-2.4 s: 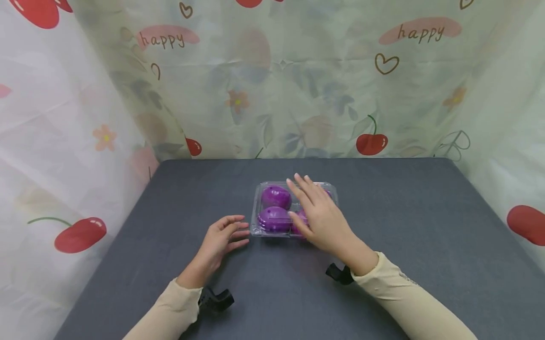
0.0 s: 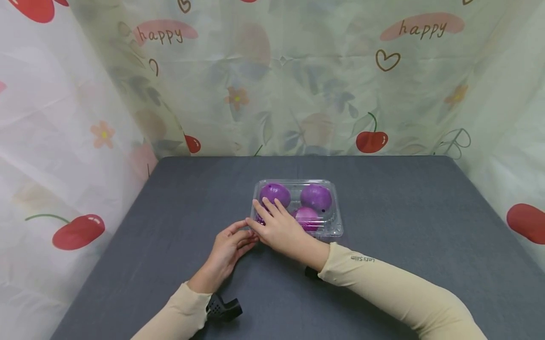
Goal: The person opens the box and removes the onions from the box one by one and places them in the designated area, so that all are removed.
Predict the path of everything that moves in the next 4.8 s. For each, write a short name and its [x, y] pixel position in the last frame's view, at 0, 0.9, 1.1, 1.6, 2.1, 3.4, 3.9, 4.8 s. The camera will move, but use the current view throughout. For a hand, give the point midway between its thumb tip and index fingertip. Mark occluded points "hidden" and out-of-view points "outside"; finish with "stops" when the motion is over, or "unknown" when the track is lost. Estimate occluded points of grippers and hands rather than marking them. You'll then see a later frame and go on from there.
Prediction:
clear plastic clamshell box: [296, 208] [295, 206] [295, 207] [295, 206] [294, 206] [294, 196] [294, 200] [294, 201]
right hand: [253, 225] [259, 220] [270, 220] [312, 221] [315, 218] [329, 152] [326, 171] [326, 174]

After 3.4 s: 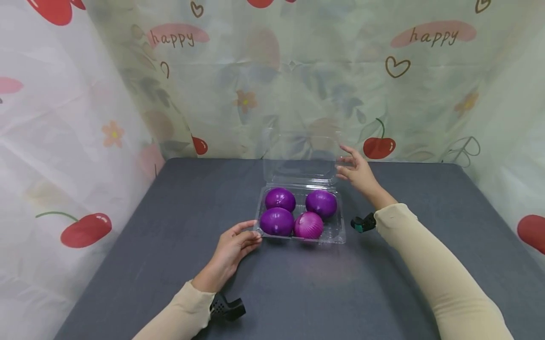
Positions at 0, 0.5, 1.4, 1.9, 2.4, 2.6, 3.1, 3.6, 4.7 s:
dark purple onion: [321, 203] [321, 203] [321, 203] [321, 203] [321, 203] [321, 203] [321, 203] [321, 204] [330, 180]
right hand: [337, 157] [333, 176] [333, 178] [344, 159] [326, 172] [319, 181] [316, 194] [316, 203] [329, 178]

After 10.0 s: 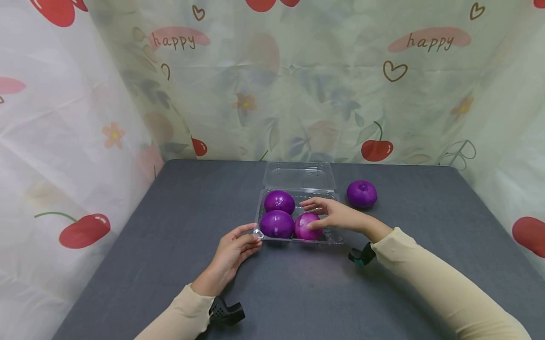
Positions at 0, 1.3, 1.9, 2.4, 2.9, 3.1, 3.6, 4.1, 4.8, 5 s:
magenta onion: [308, 227] [313, 206] [343, 172] [377, 164] [385, 173] [386, 174] [394, 174] [397, 179] [393, 193] [392, 193]
right hand: [302, 213] [309, 201] [338, 167] [367, 157] [376, 166] [378, 167] [385, 168] [389, 175] [384, 188] [383, 189]

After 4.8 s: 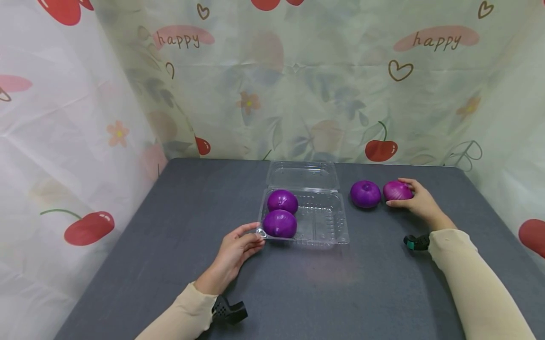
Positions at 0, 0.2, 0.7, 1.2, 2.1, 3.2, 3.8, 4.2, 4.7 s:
right hand: [388, 189] [387, 189] [386, 190] [386, 190] [388, 189] [396, 163] [341, 172] [297, 207] [284, 217]

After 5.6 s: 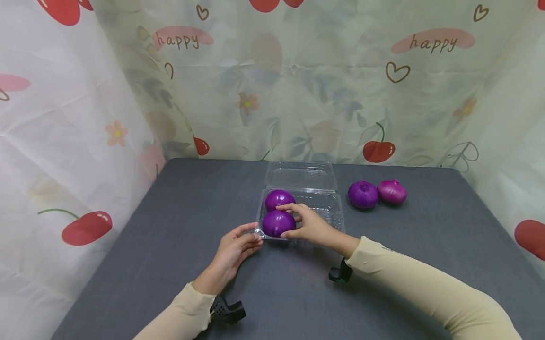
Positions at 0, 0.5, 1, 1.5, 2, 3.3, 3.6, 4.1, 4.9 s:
dark purple onion: [278, 224] [280, 223] [291, 206] [318, 184] [348, 170] [383, 193] [375, 207] [372, 218] [370, 220]
right hand: [279, 220] [278, 219] [289, 201] [318, 178] [346, 167] [378, 190] [370, 204] [366, 214] [365, 216]

